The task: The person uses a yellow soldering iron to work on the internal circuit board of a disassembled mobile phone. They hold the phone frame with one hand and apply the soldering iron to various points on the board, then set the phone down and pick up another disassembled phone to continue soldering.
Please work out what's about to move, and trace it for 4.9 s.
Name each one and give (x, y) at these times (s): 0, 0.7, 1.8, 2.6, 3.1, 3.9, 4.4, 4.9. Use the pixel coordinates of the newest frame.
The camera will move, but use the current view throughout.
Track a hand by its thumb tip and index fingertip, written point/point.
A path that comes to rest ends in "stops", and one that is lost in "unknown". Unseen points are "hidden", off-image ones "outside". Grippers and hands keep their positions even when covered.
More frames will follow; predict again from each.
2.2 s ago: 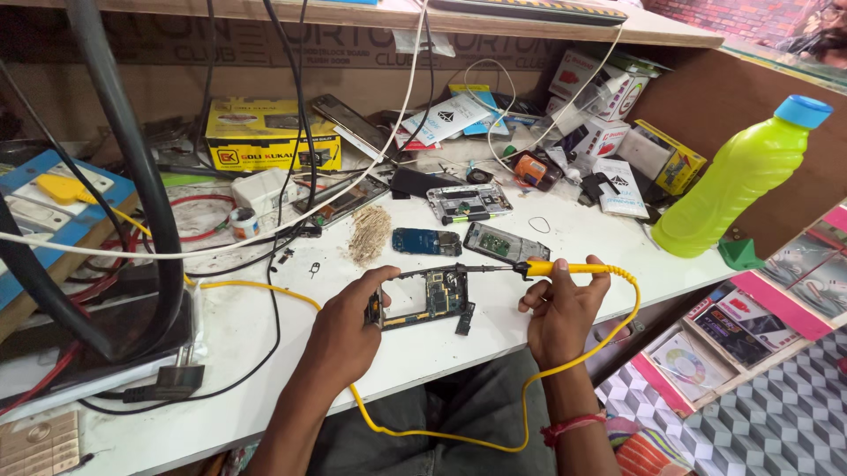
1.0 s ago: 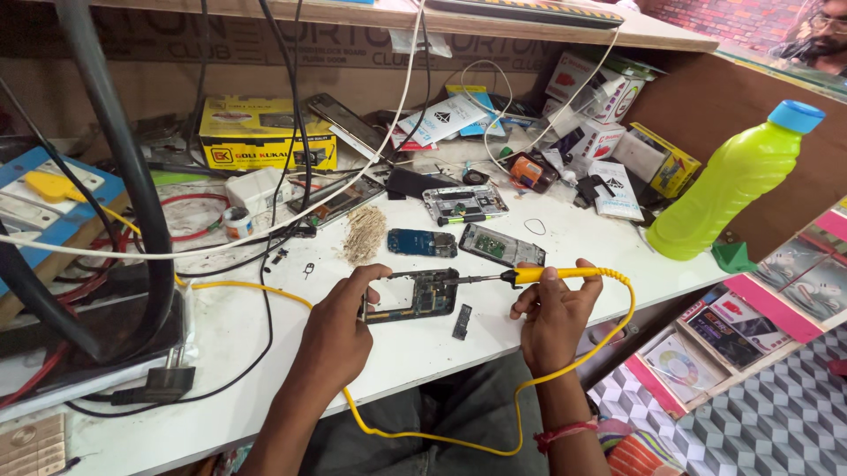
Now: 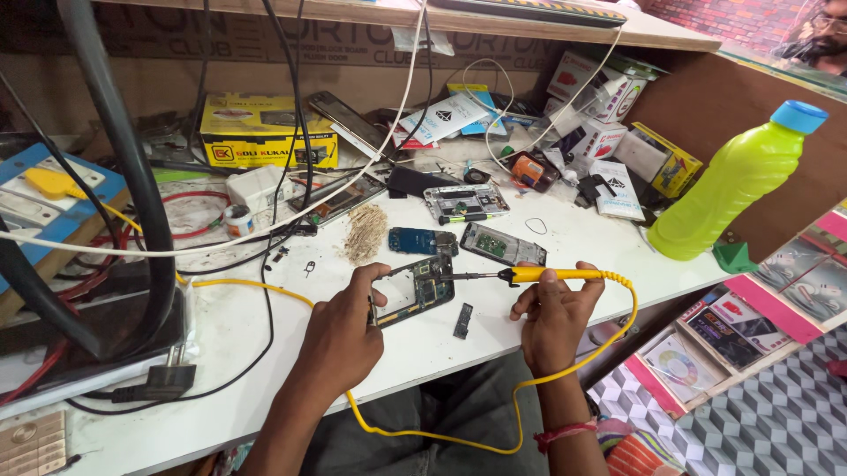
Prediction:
yellow soldering iron: (523, 275) (516, 277) (506, 279) (513, 280) (508, 281) (505, 282) stops
left hand: (365, 328)/(381, 269) (363, 317)/(380, 264) (362, 321)/(378, 262) (361, 318)/(378, 261) (360, 320)/(378, 262) (359, 322)/(378, 261) (360, 322)/(372, 254) (364, 320)/(371, 255)
right hand: (549, 274)/(572, 265) (542, 274)/(565, 266) (531, 274)/(554, 268) (539, 274)/(563, 271) (533, 273)/(554, 271) stops

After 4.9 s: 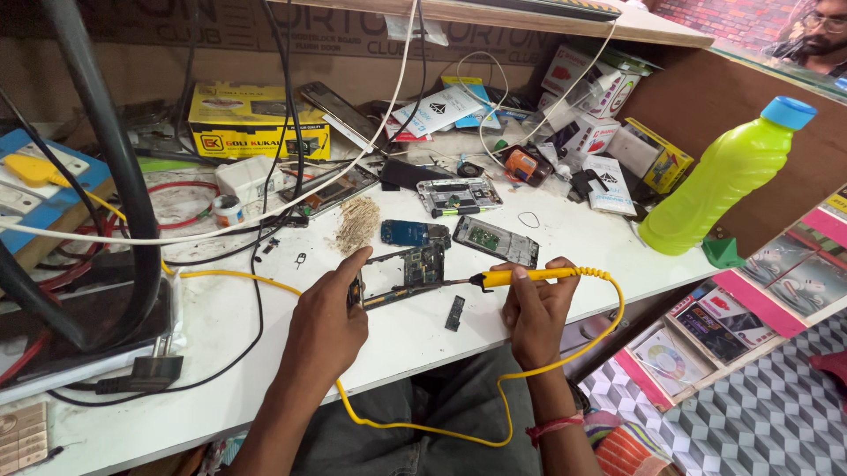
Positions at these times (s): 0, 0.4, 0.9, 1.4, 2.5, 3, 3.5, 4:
yellow soldering iron: (495, 278) (499, 280) (506, 277) (515, 276) (512, 271) (507, 270) (487, 273) (479, 276)
black phone frame with circuit board: (400, 276) (401, 275) (396, 272) (394, 271) (391, 268) (388, 267) (378, 264) (378, 264)
right hand: (522, 269)/(546, 265) (521, 267)/(549, 270) (530, 258)/(555, 270) (544, 264)/(566, 264) (540, 269)/(562, 269) (533, 272)/(557, 272) (504, 281)/(514, 281) (492, 282)/(494, 290)

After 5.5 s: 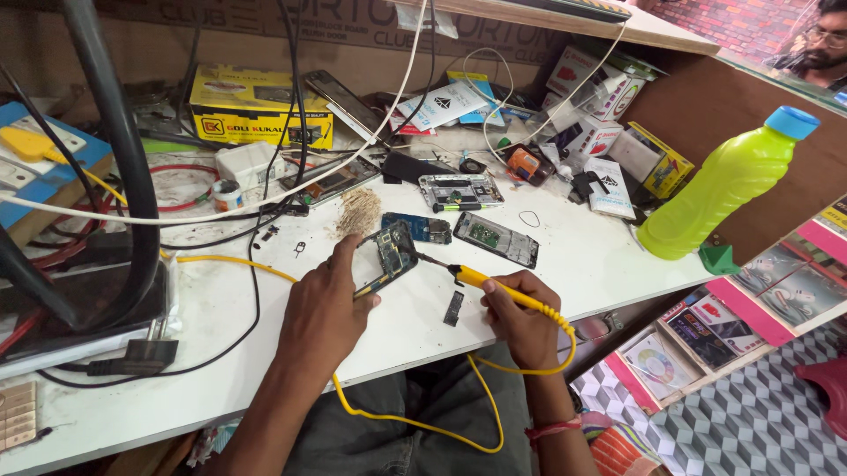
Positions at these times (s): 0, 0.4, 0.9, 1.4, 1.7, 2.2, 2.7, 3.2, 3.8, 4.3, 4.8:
yellow soldering iron: (470, 276) (490, 280) (494, 278) (499, 277) (490, 276) (473, 277) (490, 286) (475, 280) (480, 286) (492, 277) (496, 276)
left hand: (377, 302)/(353, 236) (371, 297)/(350, 236) (369, 296)/(348, 236) (362, 295)/(353, 237) stops
right hand: (488, 283)/(489, 287) (516, 284)/(512, 291) (519, 285)/(515, 287) (524, 284)/(519, 285) (512, 283)/(509, 280) (488, 298)/(491, 281) (518, 289)/(514, 303) (492, 294)/(493, 292) (500, 296)/(502, 309) (520, 269)/(520, 289) (521, 280)/(524, 277)

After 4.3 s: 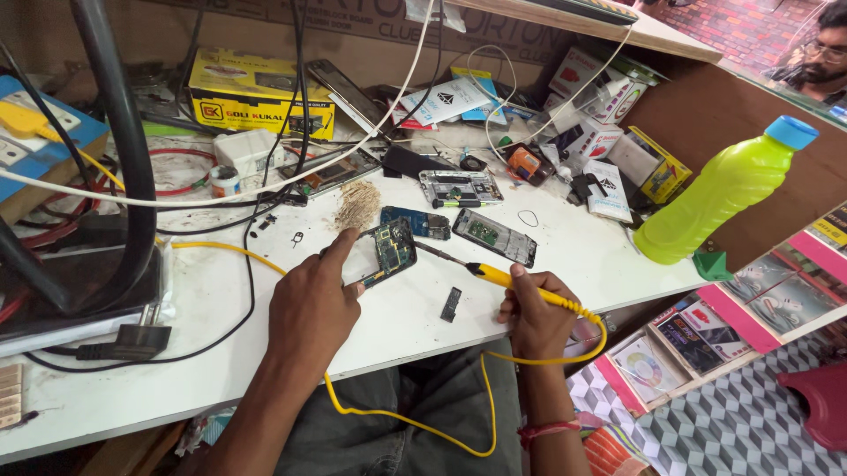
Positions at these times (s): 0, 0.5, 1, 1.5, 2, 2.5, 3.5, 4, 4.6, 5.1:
yellow soldering iron: (491, 274) (495, 273) (491, 281) (489, 287) (488, 292) (485, 292) (471, 287) (468, 286) (462, 284) (458, 278)
black phone frame with circuit board: (376, 257) (371, 251) (368, 250) (368, 251) (368, 251) (369, 251) (361, 246) (360, 247) (359, 247) (354, 238)
left hand: (361, 289)/(350, 229) (356, 287)/(341, 226) (352, 285)/(342, 224) (344, 282)/(342, 224) (336, 283)/(345, 224) (333, 288)/(350, 226) (331, 278)/(344, 222) (331, 278)/(344, 223) (330, 278)/(343, 223) (329, 278)/(328, 213)
right hand: (520, 267)/(518, 286) (520, 277)/(523, 275) (517, 281)/(516, 283) (515, 285)/(507, 286) (518, 286)/(507, 294) (514, 285)/(506, 301) (487, 293)/(489, 286) (480, 303)/(481, 288) (473, 295)/(474, 282) (474, 289)/(471, 277)

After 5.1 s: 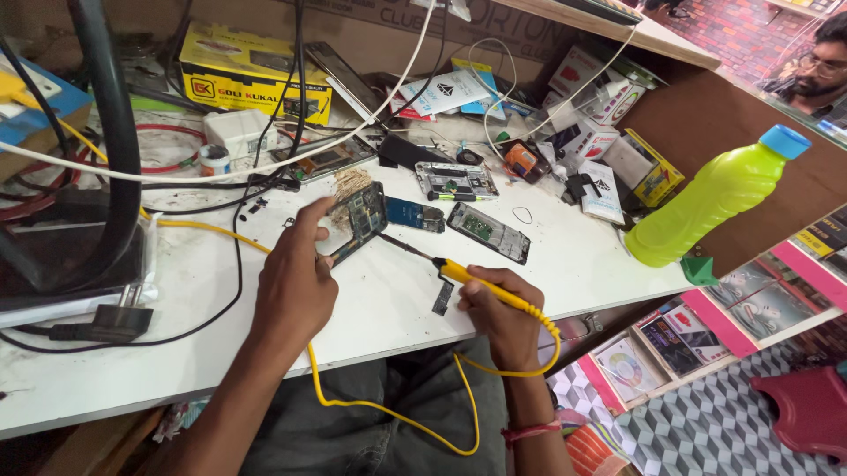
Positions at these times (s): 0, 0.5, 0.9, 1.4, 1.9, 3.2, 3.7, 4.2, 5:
yellow soldering iron: (454, 271) (461, 279) (458, 278) (458, 276) (452, 276) (487, 270) (490, 267) (471, 275) (514, 284)
black phone frame with circuit board: (351, 225) (345, 228) (350, 232) (356, 232) (359, 235) (351, 231) (352, 236) (355, 241) (347, 248)
left hand: (324, 265)/(326, 199) (345, 264)/(341, 236) (343, 269)/(349, 245) (351, 272)/(360, 258) (334, 275)/(350, 276) (327, 268)/(340, 270) (339, 268)/(336, 241) (341, 268)/(344, 229) (317, 259)/(334, 243)
right hand: (469, 283)/(467, 271) (484, 286)/(474, 276) (478, 287)/(472, 277) (476, 287)/(472, 274) (471, 283)/(465, 272) (548, 268)/(513, 289) (536, 283)/(508, 272) (501, 282)/(491, 279) (571, 282)/(531, 294)

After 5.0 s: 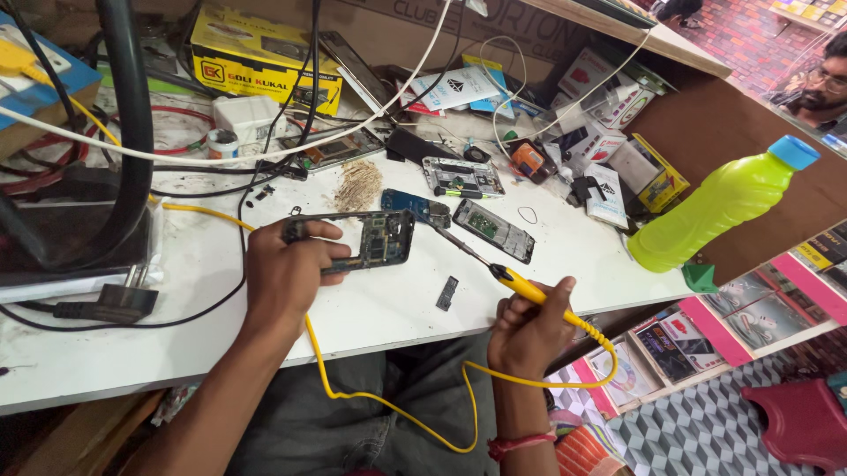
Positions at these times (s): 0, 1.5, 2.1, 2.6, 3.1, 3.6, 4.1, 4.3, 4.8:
yellow soldering iron: (516, 283) (528, 277) (525, 277) (520, 276) (519, 280) (526, 275) (529, 270) (521, 265) (511, 265)
black phone frame with circuit board: (352, 239) (352, 251) (355, 254) (359, 261) (367, 272) (354, 256) (343, 234) (351, 237) (380, 253)
left hand: (321, 249)/(339, 234) (312, 259)/(324, 240) (314, 261)/(325, 245) (318, 260)/(328, 253) (326, 266)/(336, 261) (311, 261)/(320, 249) (319, 247)/(318, 221) (331, 250)/(326, 221) (348, 256)/(349, 206)
right hand: (574, 284)/(533, 294) (589, 267)/(544, 281) (584, 263)/(541, 282) (576, 260)/(534, 280) (576, 262)/(533, 279) (585, 265)/(539, 282) (592, 266)/(542, 283) (578, 266)/(536, 273) (568, 268)/(524, 264)

